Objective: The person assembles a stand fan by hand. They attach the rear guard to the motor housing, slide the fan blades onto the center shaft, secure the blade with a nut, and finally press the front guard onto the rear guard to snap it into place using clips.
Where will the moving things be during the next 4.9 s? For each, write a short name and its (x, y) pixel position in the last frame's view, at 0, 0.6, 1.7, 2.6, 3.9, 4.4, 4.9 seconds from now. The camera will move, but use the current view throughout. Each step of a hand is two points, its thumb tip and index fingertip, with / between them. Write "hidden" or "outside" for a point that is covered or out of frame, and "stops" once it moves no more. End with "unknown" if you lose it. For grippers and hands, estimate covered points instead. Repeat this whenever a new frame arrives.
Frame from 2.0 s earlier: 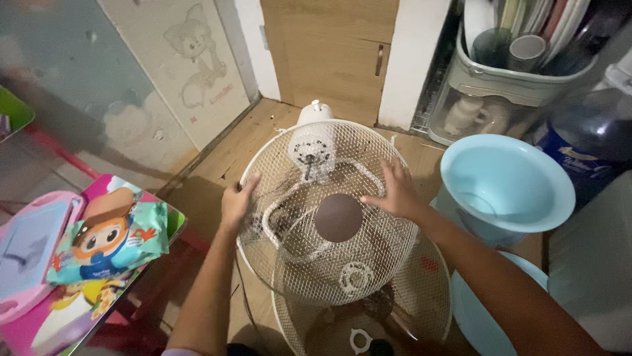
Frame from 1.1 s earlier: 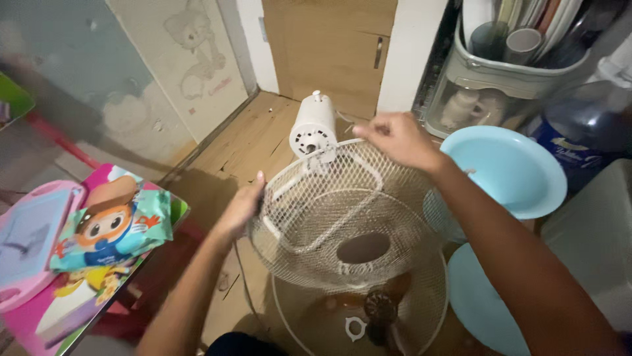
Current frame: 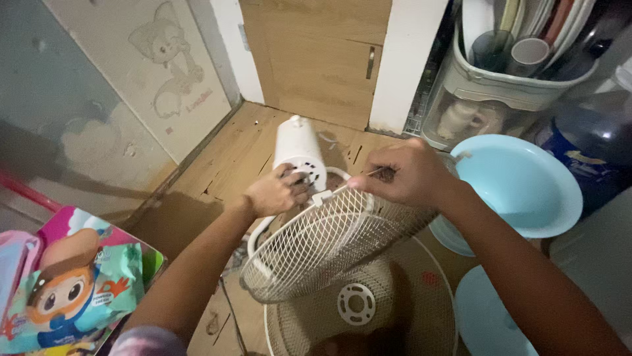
front mesh fan guard with brown center disc: (341, 237) (333, 272) (384, 181) (366, 178) (331, 175) stops
rear mesh fan guard with white hub ring: (357, 303) (357, 303) (357, 303) (357, 303) (325, 308) stops
translucent brown fan blades: (375, 338) (375, 338) (375, 338) (375, 338) (375, 338) (352, 333) (350, 301)
white fan motor on tube stand: (299, 158) (262, 174) (264, 176) (264, 174) (261, 180) stops
left hand: (291, 200)/(307, 192) (267, 216)/(275, 207) (274, 223)/(280, 201) (279, 226)/(280, 201) (245, 261)/(244, 264) (238, 270)/(236, 255) (280, 288)/(282, 264)
right hand: (353, 187)/(375, 179) (377, 204)/(399, 188) (368, 214)/(382, 202) (353, 193)/(345, 187) (361, 267)/(340, 255) (358, 339)/(326, 300) (364, 318)/(336, 292)

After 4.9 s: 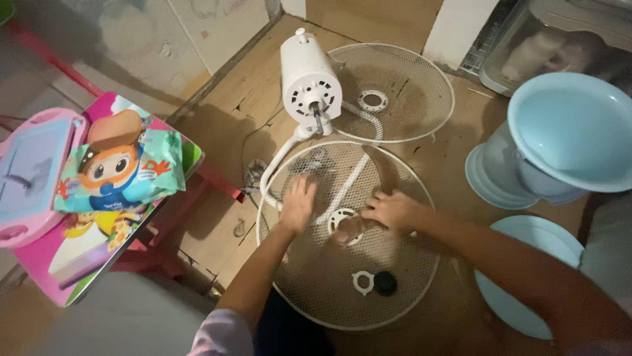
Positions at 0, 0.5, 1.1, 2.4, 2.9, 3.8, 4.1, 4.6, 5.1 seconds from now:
rear mesh fan guard with white hub ring: (346, 227) (352, 223) (357, 233) (384, 193) (392, 184) (392, 184) (392, 187) (388, 206) (383, 185)
translucent brown fan blades: (383, 218) (383, 152) (391, 110) (392, 96) stops
white plastic ring nut: (363, 282) (363, 282) (363, 282) (363, 282) (363, 282) (415, 237) (411, 248) (388, 273) (386, 205)
black round blade cap: (385, 284) (385, 284) (385, 284) (385, 284) (385, 284) hidden hidden hidden (396, 214)
left hand: (310, 205)/(314, 183) (358, 240)/(369, 232) (343, 239)/(342, 239) (305, 200)/(301, 187) (310, 187)/(307, 182) (310, 185)/(310, 181) (312, 192)/(308, 165) (308, 179)/(307, 168) (300, 166)/(296, 144)
right hand: (389, 241)/(364, 215) (387, 165)/(369, 159) (381, 150)/(371, 142) (436, 147)/(451, 126) (393, 200)/(386, 161) (413, 250)/(392, 241) (405, 253)/(394, 249) (388, 270)/(375, 267) (373, 198)/(352, 172)

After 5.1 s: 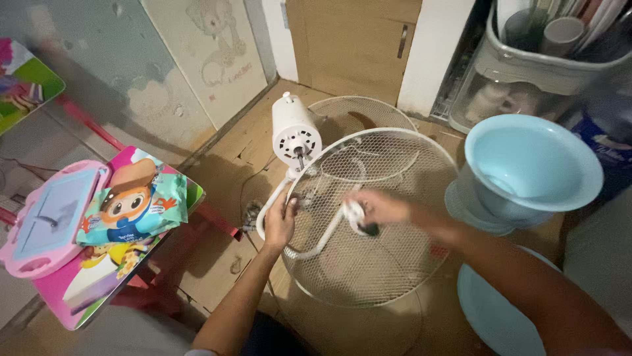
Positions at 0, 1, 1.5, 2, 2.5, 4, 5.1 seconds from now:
rear mesh fan guard with white hub ring: (365, 214) (291, 180) (280, 165) (291, 163) (304, 163) (298, 143) (294, 143)
white plastic ring nut: (354, 214) (451, 123) (389, 210) (373, 201) stops
black round blade cap: (369, 228) (436, 149) (387, 228) (389, 239) stops
left hand: (293, 200)/(290, 182) (175, 191)/(170, 174) (160, 185)/(152, 165) (173, 181)/(167, 162) (195, 171)/(185, 155) (208, 161)/(201, 149) (200, 172)/(204, 142)
right hand: (356, 224)/(337, 202) (435, 126)/(445, 107) (385, 220)/(389, 201) (400, 168)/(380, 165) (416, 164)/(395, 161) (367, 153)/(402, 140) (391, 169)/(390, 165)

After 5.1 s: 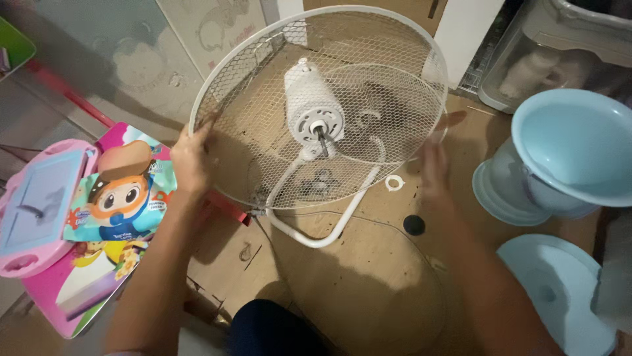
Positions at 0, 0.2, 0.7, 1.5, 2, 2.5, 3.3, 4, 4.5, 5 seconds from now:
white plastic ring nut: (394, 183) (394, 183) (394, 183) (386, 212) (332, 175) (323, 145) (318, 138) (317, 128) (329, 133) (324, 124)
left hand: (209, 154)/(213, 118) (207, 148)/(218, 116) (211, 149)/(215, 123) (210, 139)/(212, 115) (218, 133)/(217, 111) (215, 138)/(214, 114) (211, 138)/(213, 114) (217, 137)/(218, 117) stops
right hand: (425, 149)/(422, 145) (405, 189)/(408, 177) (396, 215)/(397, 192) (390, 220)/(389, 214) (326, 184)/(339, 153) (314, 147)/(329, 137) (334, 135)/(331, 130) (330, 133)/(331, 122) (336, 139)/(339, 123) (310, 138)/(334, 116)

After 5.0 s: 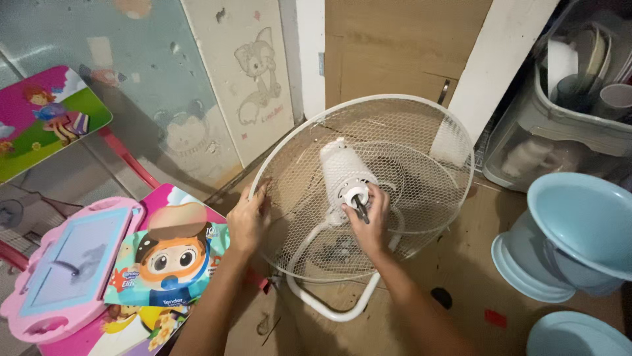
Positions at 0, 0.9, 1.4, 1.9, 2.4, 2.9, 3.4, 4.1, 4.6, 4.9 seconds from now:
right hand: (344, 208)/(367, 189) (347, 217)/(364, 190) (347, 213)/(372, 190) (351, 219)/(367, 194) (364, 207)/(363, 196) (350, 212)/(362, 190) (342, 209)/(368, 196) (347, 220)/(364, 216) (359, 210)/(370, 193) (350, 217)/(357, 193)

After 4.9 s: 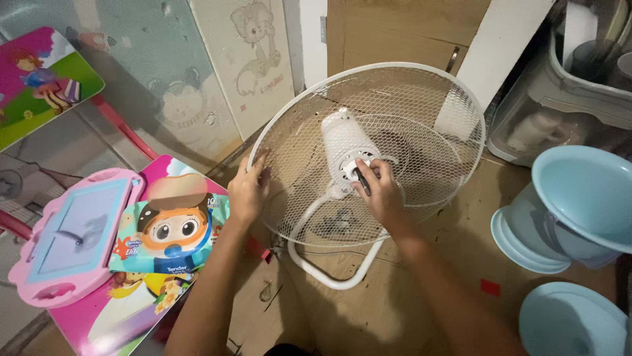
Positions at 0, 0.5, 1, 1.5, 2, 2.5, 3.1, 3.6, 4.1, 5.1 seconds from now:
right hand: (351, 186)/(358, 162) (346, 188)/(364, 165) (367, 181)/(352, 167) (343, 177)/(370, 163) (345, 175)/(352, 192) (358, 184)/(374, 160) (369, 191)/(374, 165) (368, 200)/(370, 188) (349, 177)/(370, 169) (359, 178)/(369, 163)

